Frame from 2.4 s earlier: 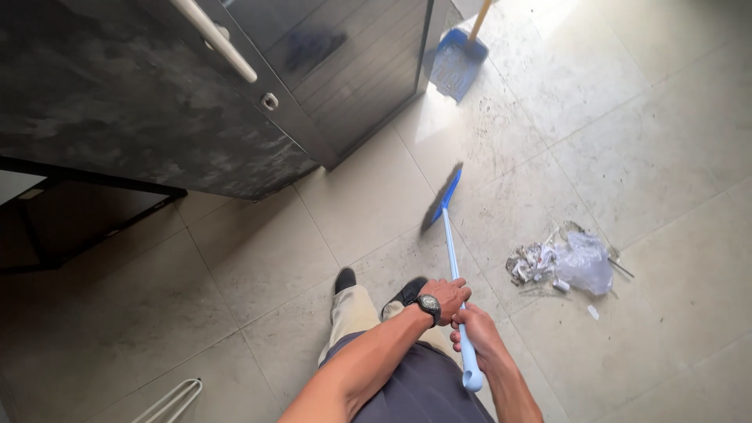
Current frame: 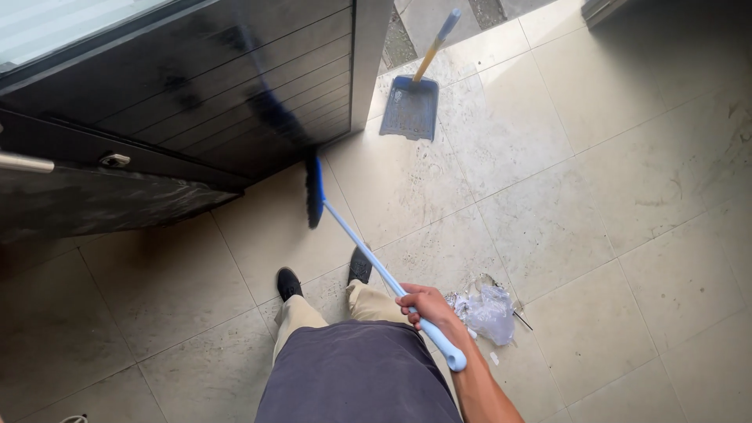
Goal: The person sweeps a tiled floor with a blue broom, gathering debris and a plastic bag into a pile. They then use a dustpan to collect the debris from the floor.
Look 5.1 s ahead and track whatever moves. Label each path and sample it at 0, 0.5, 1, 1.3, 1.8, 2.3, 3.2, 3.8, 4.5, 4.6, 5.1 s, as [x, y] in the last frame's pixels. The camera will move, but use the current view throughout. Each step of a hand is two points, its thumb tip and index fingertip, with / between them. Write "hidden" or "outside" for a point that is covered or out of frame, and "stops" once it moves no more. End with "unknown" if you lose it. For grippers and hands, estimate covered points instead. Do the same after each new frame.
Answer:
blue broom: [367, 253] [459, 262] [308, 343] [339, 375] outside outside outside outside outside outside outside
right hand: [401, 302]/[399, 287] [470, 300]/[476, 289] [315, 413]/[324, 385] outside/[347, 415] outside outside outside outside outside outside outside

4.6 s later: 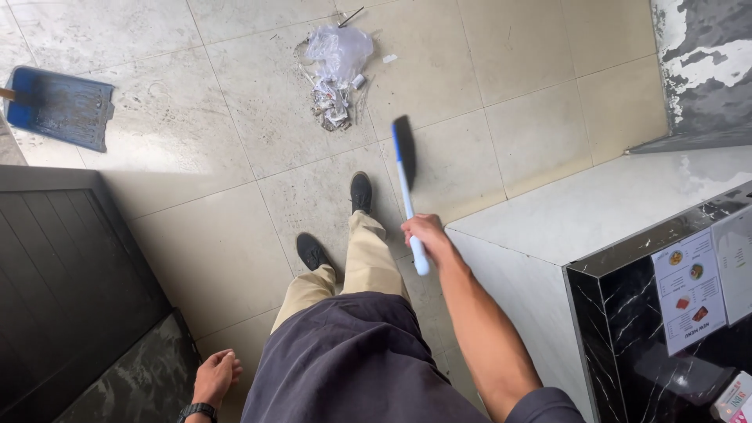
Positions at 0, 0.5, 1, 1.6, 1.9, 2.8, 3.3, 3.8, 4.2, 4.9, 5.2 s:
blue broom: [405, 194] [494, 103] [457, 35] outside outside outside outside outside outside outside outside
left hand: [231, 352]/[235, 355] [265, 236]/[265, 241] [333, 156]/[332, 163] [315, 83]/[313, 94] [340, 76]/[335, 91] outside [389, 89]/[388, 102] [381, 93]/[380, 105] [374, 102]/[375, 111] [353, 120]/[356, 129] [341, 70]/[345, 82]
right hand: [404, 230]/[402, 228] [495, 147]/[504, 136] [474, 77]/[463, 77] [567, 18]/[569, 23] outside outside outside outside outside outside outside

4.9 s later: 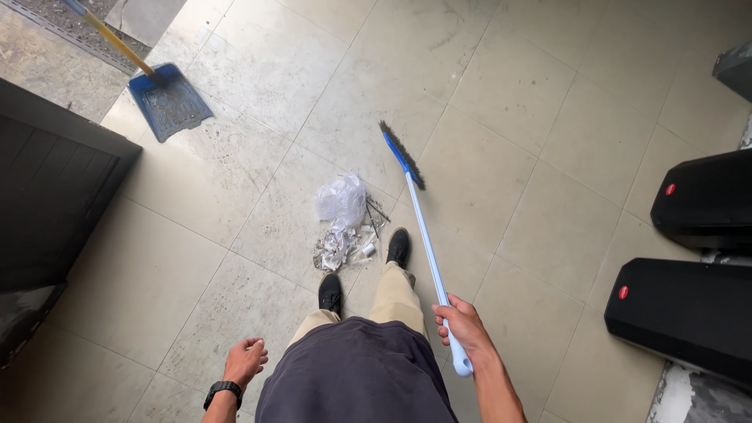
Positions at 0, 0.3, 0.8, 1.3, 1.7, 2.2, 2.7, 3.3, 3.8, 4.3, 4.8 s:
blue broom: [424, 237] [453, 167] [463, 84] [447, 136] [372, 70] [396, 173] [342, 118] [314, 165] [260, 274] [380, 228] [375, 303]
left hand: [261, 339]/[263, 342] [281, 303]/[283, 308] [322, 285]/[323, 292] [330, 300]/[332, 302] [310, 308]/[314, 308] [308, 332]/[314, 337] [290, 286]/[296, 284] [287, 320]/[294, 320] [290, 327]/[294, 325] [350, 372]/[348, 371] [367, 412]/[365, 408]
right hand: [434, 309]/[433, 304] [459, 223]/[459, 224] [481, 122]/[477, 115] [492, 174]/[488, 161] [403, 107]/[402, 99] [444, 207]/[442, 196] [381, 158]/[381, 148] [381, 212]/[383, 191] [316, 278]/[314, 272] [434, 245]/[426, 237] [443, 305]/[429, 293]

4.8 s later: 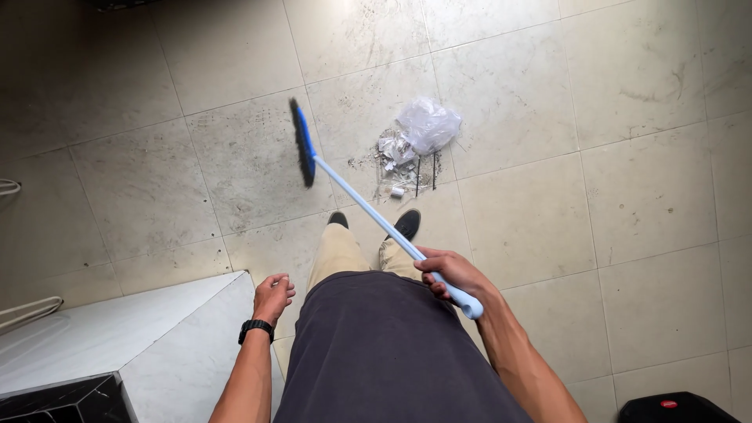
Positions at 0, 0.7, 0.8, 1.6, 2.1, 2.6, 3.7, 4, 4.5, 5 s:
blue broom: [370, 211] [381, 229] [385, 226] [373, 227] [481, 225] [380, 259] [405, 129] [424, 137] outside [368, 67]
left hand: [286, 280]/[287, 278] [238, 305]/[242, 303] [238, 306]/[242, 304] [307, 291]/[307, 288] [311, 308]/[313, 306] [309, 306]/[307, 303] [316, 213]/[316, 210] [253, 238]/[258, 243] [216, 109]/[226, 114] [214, 176]/[219, 185]
right hand: [417, 265]/[415, 249] [415, 275]/[425, 261] [418, 277]/[429, 262] [419, 268]/[418, 256] [534, 282]/[523, 259] [417, 284]/[412, 271] [428, 182]/[423, 178] [443, 197]/[438, 191] [331, 41]/[331, 39] [375, 129]/[373, 129]

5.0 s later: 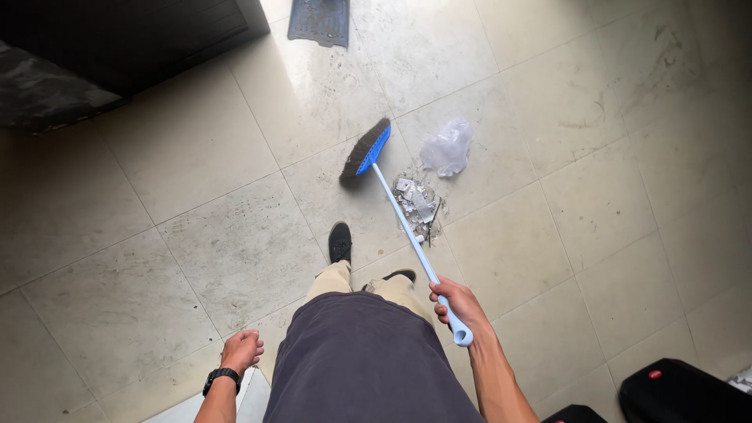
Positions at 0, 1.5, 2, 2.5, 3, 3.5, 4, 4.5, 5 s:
blue broom: [407, 226] [530, 334] [491, 348] [486, 296] [515, 333] [483, 289] [581, 299] [626, 279] [686, 272]
left hand: [255, 331]/[259, 336] [317, 269]/[317, 270] [306, 295]/[304, 298] [291, 302]/[287, 299] [289, 296]/[289, 298] [293, 277]/[291, 279] [371, 249]/[365, 250] [467, 251]/[458, 251] [500, 207]/[489, 211]
right hand: [431, 286]/[425, 281] [522, 405]/[531, 394] [483, 386]/[481, 387] [493, 348]/[486, 340] [511, 385]/[507, 377] [490, 331]/[491, 334] [589, 351]/[579, 343] [624, 300]/[618, 296] [686, 299]/[683, 304]

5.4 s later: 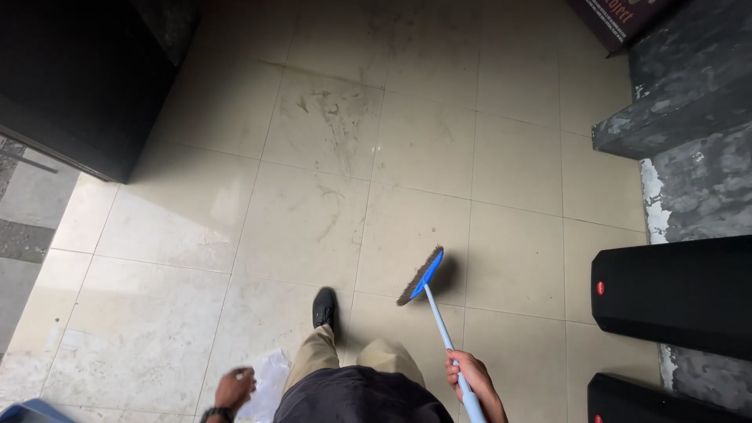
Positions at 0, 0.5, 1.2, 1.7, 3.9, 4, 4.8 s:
blue broom: [444, 334] [451, 215] [484, 37] outside outside outside outside
left hand: [251, 370]/[254, 373] [293, 202]/[295, 206] [358, 81]/[356, 90] outside unknown
right hand: [448, 350]/[448, 354] [455, 227]/[456, 234] [489, 41]/[490, 46] outside outside outside outside

